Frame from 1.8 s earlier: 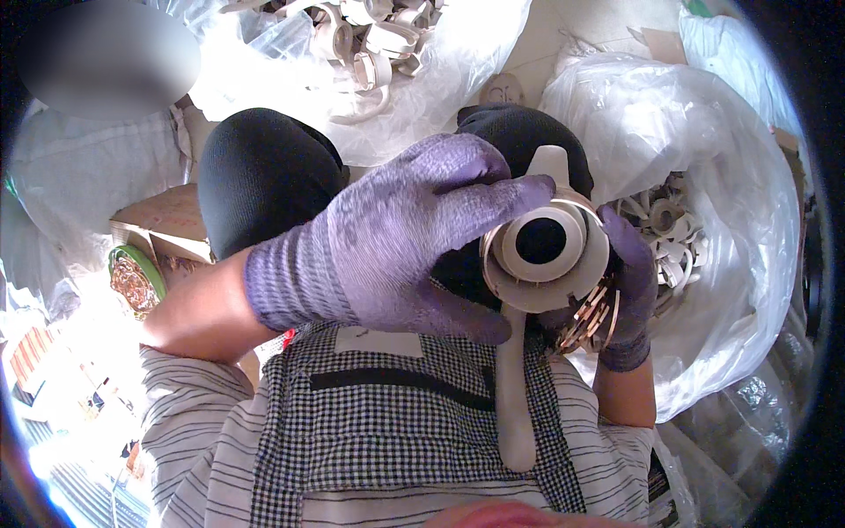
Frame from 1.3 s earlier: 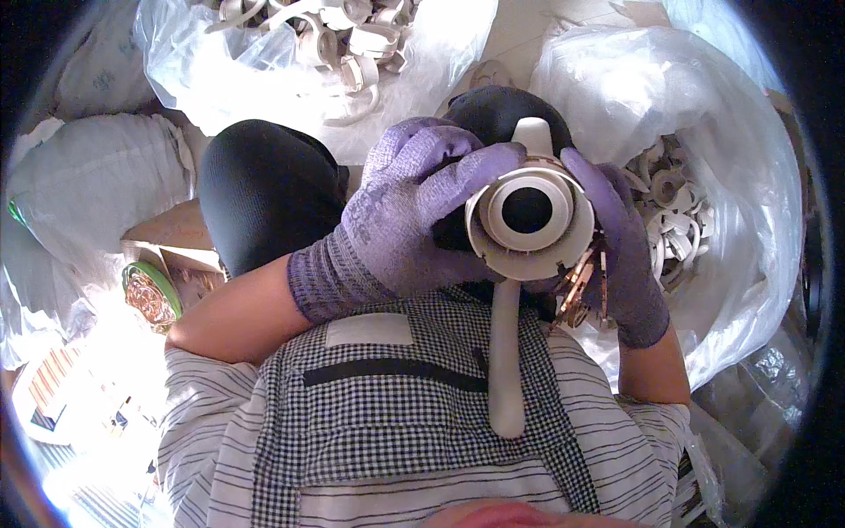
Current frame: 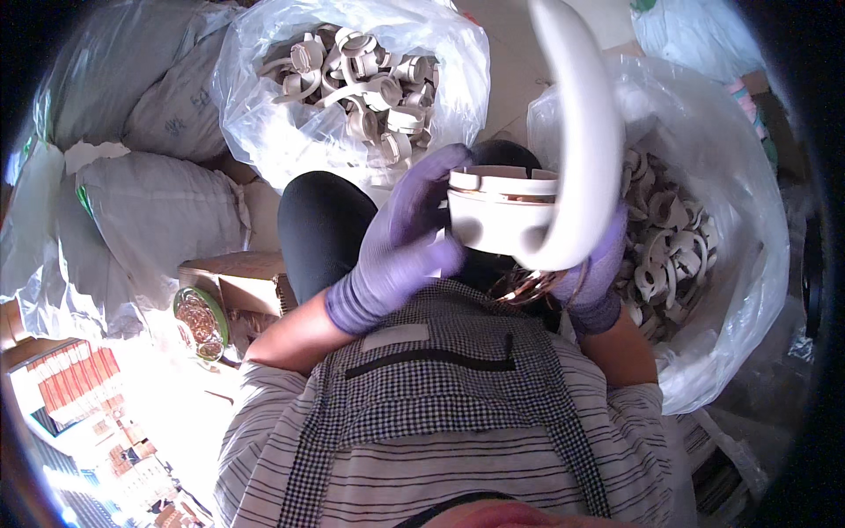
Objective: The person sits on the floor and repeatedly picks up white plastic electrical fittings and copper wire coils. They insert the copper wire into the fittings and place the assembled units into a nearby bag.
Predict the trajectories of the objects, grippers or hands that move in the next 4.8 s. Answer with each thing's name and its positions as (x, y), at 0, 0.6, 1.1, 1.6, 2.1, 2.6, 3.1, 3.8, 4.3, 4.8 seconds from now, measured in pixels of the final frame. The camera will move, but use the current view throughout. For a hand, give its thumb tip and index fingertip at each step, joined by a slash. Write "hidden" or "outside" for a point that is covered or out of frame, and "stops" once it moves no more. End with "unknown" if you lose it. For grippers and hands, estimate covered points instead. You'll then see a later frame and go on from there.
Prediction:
white plastic fitting with curved handle: (522, 218) (533, 230) (498, 205) (366, 142) (388, 85) (409, 85) hidden hidden hidden hidden
white plastic fitting with curved handle: hidden hidden hidden hidden (664, 221) (664, 236) (519, 184) (521, 215) (518, 213) (514, 215)
bunch of copper rings: (526, 284) (544, 289) (513, 263) (558, 244) (626, 251) (635, 279) (551, 307) (579, 216) (641, 259) (651, 253)
thin copper ring: (506, 198) (517, 217) (486, 184) hidden hidden hidden hidden hidden hidden hidden
left hand: (460, 251)/(465, 154) (463, 247)/(473, 215) (453, 215)/(464, 167) (353, 139)/(364, 121) (367, 86)/(373, 83) (364, 113)/(376, 106) (518, 230)/(491, 136) (522, 229)/(520, 208) (494, 189)/(504, 189) (475, 186)/(495, 185)
right hand: (527, 236)/(542, 184) (524, 220)/(539, 179) (505, 207)/(517, 174) (532, 204)/(550, 168) (641, 241)/(655, 242) (649, 268)/(653, 266) (528, 292)/(526, 255) (565, 155)/(565, 142) (685, 187)/(641, 154) (680, 185)/(667, 231)

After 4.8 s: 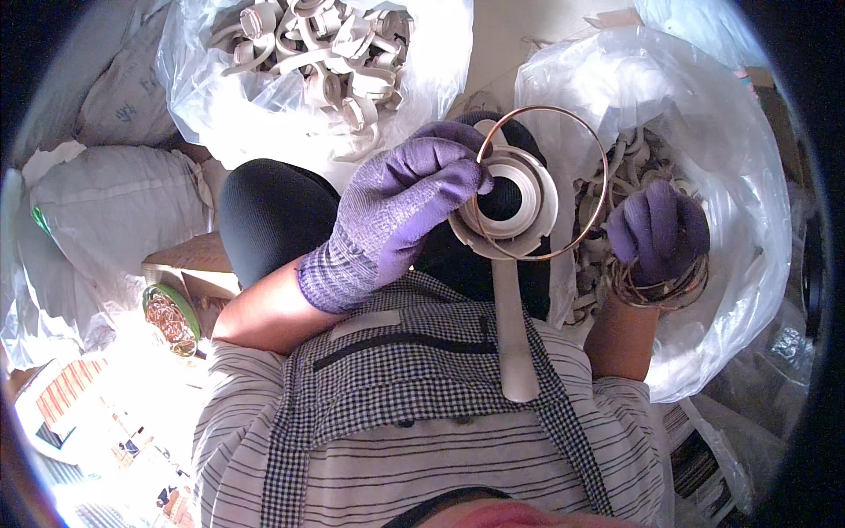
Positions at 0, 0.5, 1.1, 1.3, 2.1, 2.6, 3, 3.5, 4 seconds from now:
white plastic fitting with curved handle: (503, 218) (503, 215) (494, 214) (501, 215) (501, 215) (502, 214) (495, 214) (490, 208) (489, 206)
bunch of copper rings: (659, 271) (601, 308) (579, 304) (590, 308) (646, 318) (555, 255) (543, 280) (582, 250) (586, 236)
thin copper ring: (540, 183) (546, 183) (557, 190) (550, 194) (540, 207) (511, 204) (497, 202) stops
left hand: (455, 184)/(480, 179) (461, 176)/(486, 175) (420, 161)/(471, 157) (457, 194)/(462, 108) (470, 225)/(494, 166) (468, 182)/(491, 142) (453, 185)/(464, 152) (455, 193)/(471, 164) (458, 196)/(463, 164)
right hand: (704, 202)/(679, 247) (581, 238)/(587, 223) (575, 259)/(583, 230) (580, 259)/(588, 225) (585, 243)/(575, 228) (543, 203)/(561, 184) (537, 207)/(542, 160) (545, 181)/(534, 151) (540, 192)/(534, 148)

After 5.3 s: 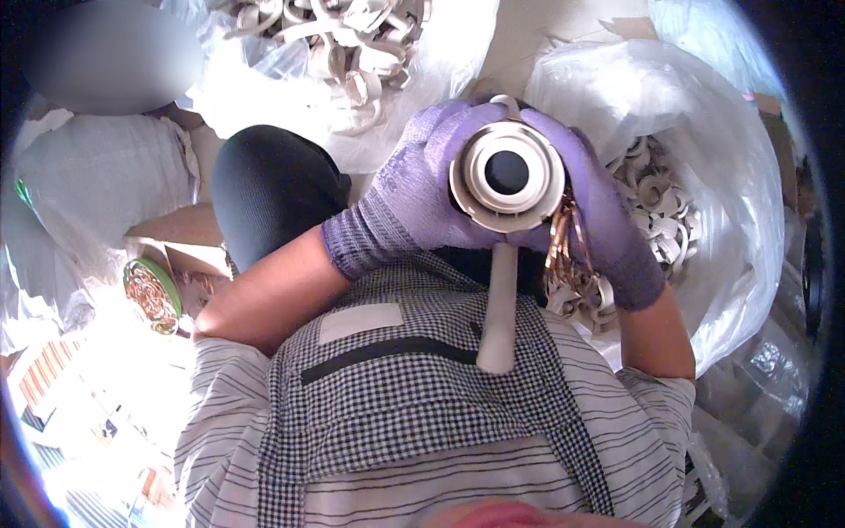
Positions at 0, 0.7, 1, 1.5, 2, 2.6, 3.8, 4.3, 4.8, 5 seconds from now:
white plastic fitting with curved handle: (507, 189) (453, 172) (446, 111) outside outside hidden hidden hidden hidden hidden
white plastic fitting with curved handle: hidden hidden hidden hidden hidden (601, 167) (551, 204) (558, 204) (547, 204) (549, 203)
bunch of copper rings: (565, 242) (530, 240) (532, 200) (586, 273) (575, 216) (621, 343) (600, 218) (600, 233) (686, 285) (664, 288)
thin copper ring: (507, 174) (471, 163) (460, 88) hidden hidden hidden hidden hidden hidden hidden
thin copper ring: hidden hidden hidden hidden hidden hidden hidden (588, 188) (560, 171) (565, 171)
left hand: (503, 232)/(504, 122) (462, 178)/(472, 103) (440, 125)/(452, 66) outside (369, 48)/(371, 18) (525, 207)/(534, 43) (561, 235)/(573, 193) (542, 181)/(545, 171) (480, 134)/(505, 136) (478, 134)/(498, 146)
right hand: (513, 219)/(529, 113) (519, 194)/(518, 134) (495, 150)/(518, 87) (603, 245)/(610, 233) (585, 202)/(591, 206) (647, 264)/(634, 256) (610, 135)/(606, 110) (626, 159)/(618, 111) (726, 211)/(692, 230) (679, 197)/(656, 210)

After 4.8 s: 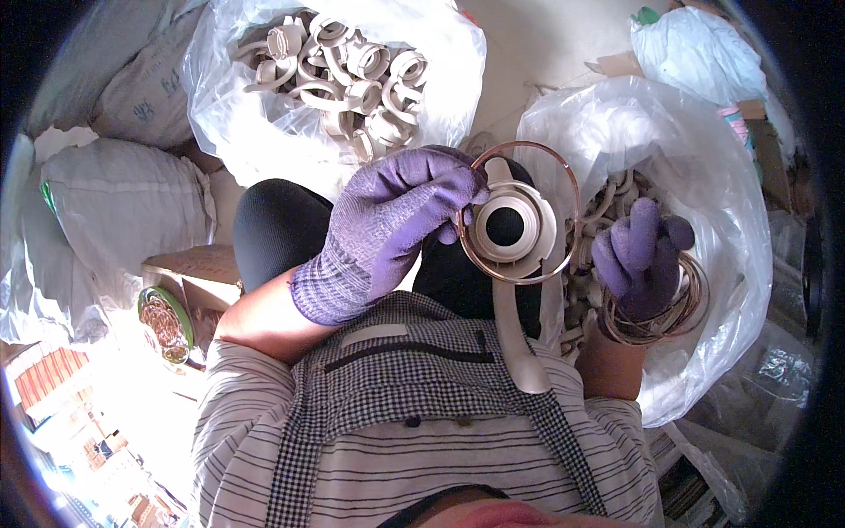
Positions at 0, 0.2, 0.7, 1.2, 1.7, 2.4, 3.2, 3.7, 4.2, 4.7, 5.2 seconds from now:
white plastic fitting with curved handle: (507, 242) (510, 240) (524, 238) (545, 226) (539, 225) (524, 252) (521, 248) (526, 248) (509, 242) (505, 243) (503, 247)
bunch of copper rings: (656, 300) (633, 306) (613, 314) (627, 267) (617, 277) (585, 243) (633, 333) (625, 325) (546, 283) (549, 311) (553, 305)
thin copper ring: (518, 213) (521, 212) (362, 127) (153, 328) (155, 335) hidden hidden hidden hidden hidden hidden
thin copper ring: hidden hidden hidden hidden hidden hidden (552, 215) (553, 237) (518, 234) (511, 237) (506, 243)
left hand: (450, 190)/(472, 189) (446, 190)/(468, 197) (298, 145)/(313, 143) (145, 340)/(148, 340) (149, 348)/(148, 353) (538, 268)/(550, 233) (456, 212)/(477, 198) (482, 252)/(494, 202) (476, 213)/(490, 186) (462, 226)/(487, 182) (465, 222)/(491, 186)
right hand: (689, 223)/(655, 248) (640, 220)/(618, 236) (602, 247)/(591, 228) (616, 216)/(613, 191) (605, 194)/(601, 170) (574, 166)/(576, 129) (625, 253)/(623, 212) (605, 241)/(610, 203) (538, 223)/(554, 178) (520, 261)/(550, 193) (517, 290)/(538, 215)

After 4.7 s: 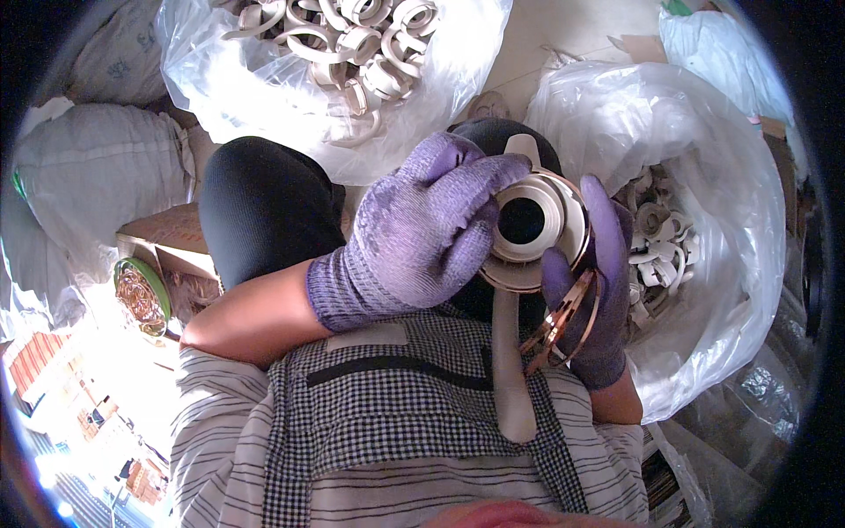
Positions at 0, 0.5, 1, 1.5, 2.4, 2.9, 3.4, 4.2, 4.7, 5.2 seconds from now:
white plastic fitting with curved handle: (526, 239) (521, 241) (523, 236) (523, 239) (508, 238) (472, 226) (464, 234) (361, 8) hidden hidden
white plastic fitting with curved handle: hidden hidden hidden hidden hidden hidden hidden hidden (664, 253) (534, 234)
bunch of copper rings: (564, 321) (568, 312) (578, 300) (572, 291) (561, 289) (545, 292) (511, 301) (578, 281) (666, 304) (621, 251)
thin copper ring: (532, 231) (524, 236) (526, 226) (526, 229) (512, 223) (502, 218) (492, 233) hidden hidden hidden
left hand: (475, 211)/(513, 160) (480, 207)/(518, 167) (473, 206)/(517, 171) (478, 284)/(520, 167) (495, 277)/(524, 161) (481, 225)/(488, 136) (484, 253)/(482, 164) (351, 27)/outside (429, 45)/outside (517, 259)/(573, 164)
right hand: (537, 257)/(583, 182) (526, 285)/(563, 205) (535, 285)/(560, 194) (538, 281)/(554, 187) (513, 261)/(532, 157) (516, 253)/(552, 205) (491, 262)/(529, 223) (595, 269)/(602, 263) (670, 277)/(672, 264) (607, 194)/(607, 142)

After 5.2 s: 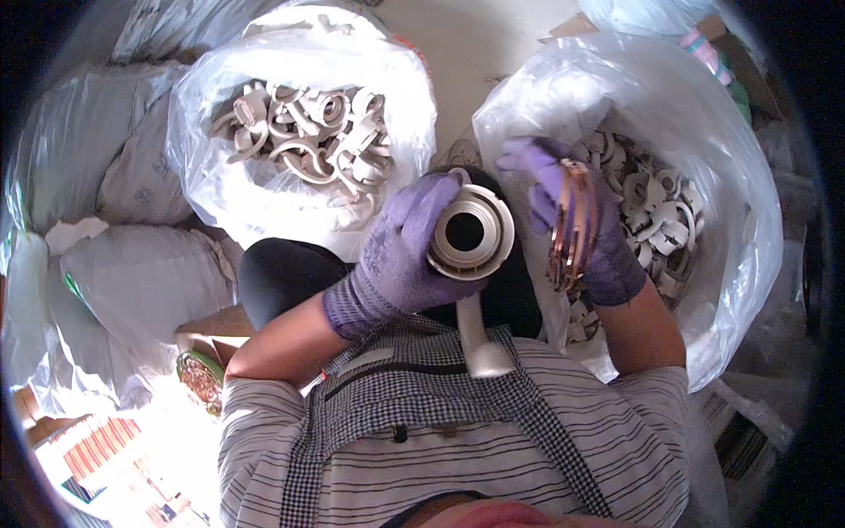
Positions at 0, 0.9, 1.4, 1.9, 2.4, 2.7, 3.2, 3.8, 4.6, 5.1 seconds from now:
white plastic fitting with curved handle: (469, 244) (457, 250) (450, 251) (461, 251) (454, 253) (442, 274) (448, 258) (434, 280) (466, 313) (467, 257)
bunch of copper rings: (570, 227) (507, 259) (625, 266) (544, 285) (545, 265) (545, 260) (541, 247) (535, 233) (526, 214) (554, 271)
thin copper ring: hidden (480, 223) (480, 224) (389, 245) (353, 291) (241, 319) (193, 395) hidden hidden hidden
left hand: (474, 269)/(464, 181) (429, 244)/(441, 234) (426, 244)/(436, 231) (388, 301)/(411, 270) (368, 385)/(380, 367) (274, 344)/(263, 329) (186, 393)/(182, 389) (220, 307)/(200, 292) (495, 290)/(489, 252) (447, 263)/(457, 248)
right hand: (533, 186)/(518, 144) (527, 198)/(519, 159) (620, 170)/(596, 193) (500, 219)/(489, 205) (499, 201)/(485, 185) (478, 232)/(473, 199) (491, 225)/(492, 183) (450, 207)/(444, 170) (503, 149)/(489, 119) (538, 200)/(512, 149)

